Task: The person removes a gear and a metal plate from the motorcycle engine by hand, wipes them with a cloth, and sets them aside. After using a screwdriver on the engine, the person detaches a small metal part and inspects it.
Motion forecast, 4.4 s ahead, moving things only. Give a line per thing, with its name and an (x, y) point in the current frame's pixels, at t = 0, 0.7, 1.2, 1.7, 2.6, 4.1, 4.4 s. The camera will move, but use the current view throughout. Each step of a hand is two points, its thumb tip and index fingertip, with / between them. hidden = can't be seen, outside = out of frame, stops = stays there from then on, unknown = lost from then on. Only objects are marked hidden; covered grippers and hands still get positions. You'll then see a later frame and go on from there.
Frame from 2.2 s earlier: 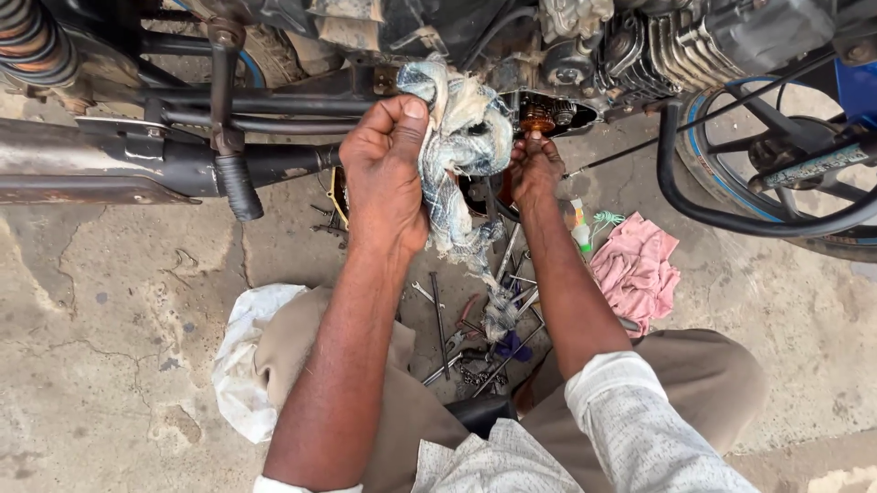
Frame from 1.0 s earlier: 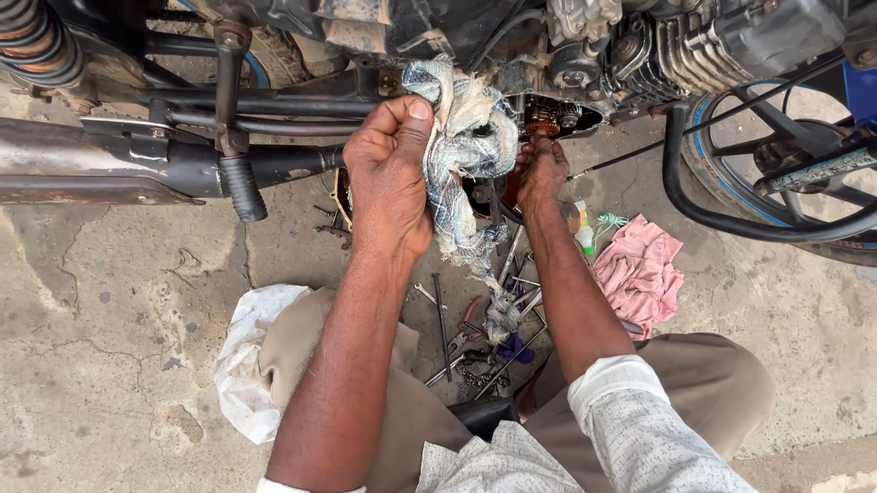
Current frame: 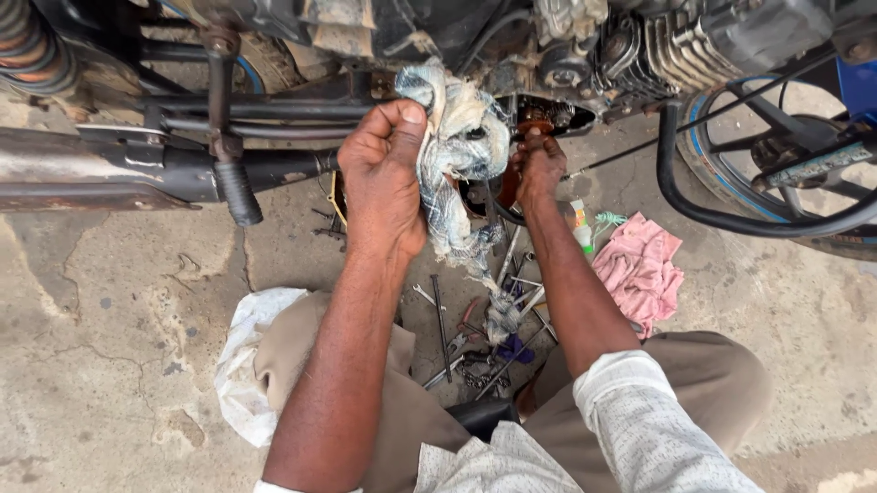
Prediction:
blue and white checked cloth: (456, 153) (454, 151) (457, 152) (523, 220) (654, 310) (484, 329) (483, 328)
left hand: (418, 106)/(430, 109) (416, 104)/(428, 108) (416, 110)/(428, 110) (517, 179)/(524, 182) (597, 302)/(607, 288) (366, 227)/(364, 218) (374, 230)/(369, 222)
right hand: (533, 127)/(529, 132) (535, 131)/(535, 130) (539, 132)/(529, 135) (538, 220)/(552, 178) (735, 324)/(741, 305) (513, 372)/(508, 355) (510, 370)/(504, 354)

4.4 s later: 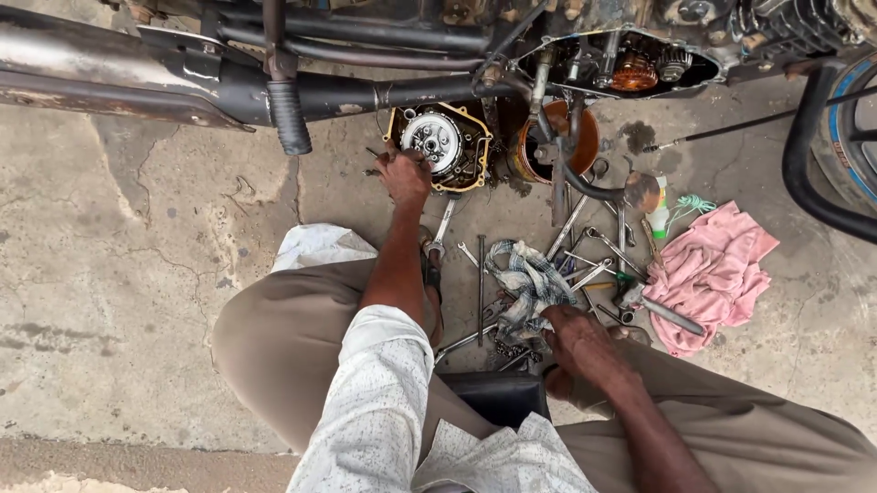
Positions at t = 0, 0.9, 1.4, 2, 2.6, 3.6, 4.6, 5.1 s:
blue and white checked cloth: (526, 285) (525, 284) (525, 284) (531, 281) (600, 283) (622, 311) (616, 253) (594, 277)
left hand: (428, 166)/(423, 156) (425, 163)/(424, 157) (424, 165)/(427, 155) (445, 192)/(436, 182) (582, 294)/(596, 290) (629, 318)/(634, 306) (418, 163)/(426, 158) (491, 151)/(479, 166)
right hand: (547, 333)/(544, 316) (542, 331)/(540, 313) (540, 329)/(537, 312) (557, 294)/(554, 277) (639, 296)/(630, 276) (652, 331)/(659, 299) (548, 268)/(551, 236) (560, 242)/(558, 236)

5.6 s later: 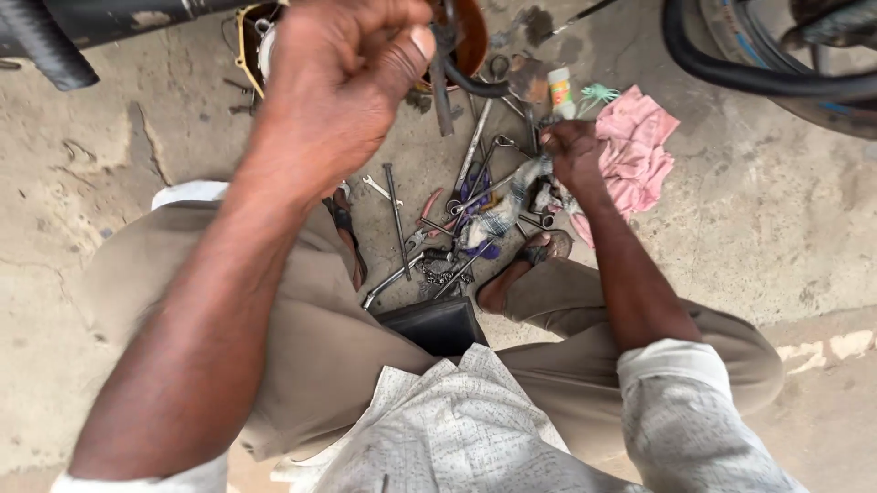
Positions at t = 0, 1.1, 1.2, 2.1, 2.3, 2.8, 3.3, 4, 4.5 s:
green-handled screwdriver: (528, 167) outside outside outside outside outside (757, 181) (546, 248) (546, 254)
left hand: (433, 38)/(437, 25) outside/(776, 17) outside outside outside outside outside outside outside
right hand: (543, 140)/(545, 135) (775, 153)/(821, 93) (787, 120)/(827, 65) (797, 64)/(808, 19) (796, 57)/(806, 15) (820, 46)/(819, 1) (743, 191)/(753, 156) (560, 264)/(552, 234) (557, 240)/(547, 217)

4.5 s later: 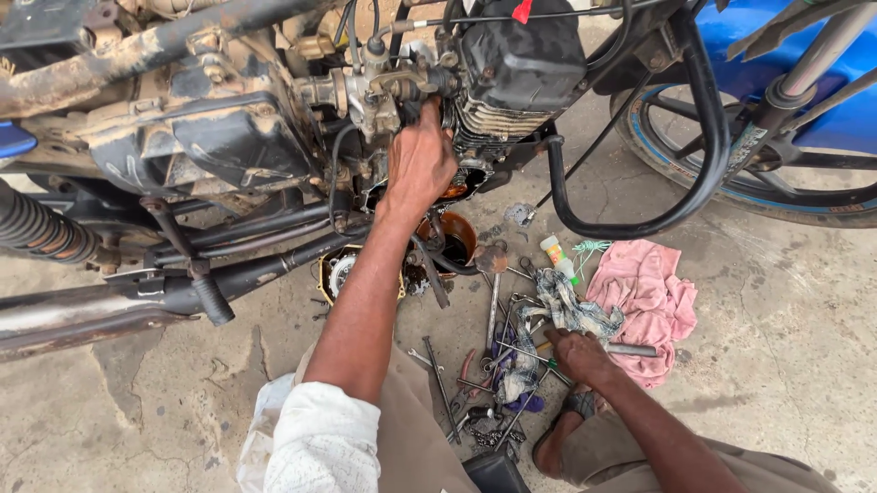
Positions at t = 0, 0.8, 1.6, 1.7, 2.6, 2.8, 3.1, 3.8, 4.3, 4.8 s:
small flanged metal part (chain tensioner): (444, 115) (454, 116) (450, 117) (450, 115) (447, 108) (444, 111) (439, 137) (437, 290) (451, 334) (432, 328)
left hand: (436, 137)/(429, 99) (453, 135)/(443, 106) (451, 131)/(440, 116) (445, 133)/(436, 117) (437, 134)/(432, 109) (433, 134)/(426, 112) (416, 150)/(402, 121) (459, 280)/(451, 239) (472, 322)/(466, 281) (466, 329)/(455, 278)
right hand: (559, 348)/(546, 331) (518, 296)/(505, 281) (462, 148)/(460, 136) (454, 146)/(455, 132) (449, 135)/(459, 124) (448, 136)/(457, 126) (455, 156)/(456, 140) (484, 274)/(477, 271) (499, 308)/(490, 282) (474, 304)/(474, 283)

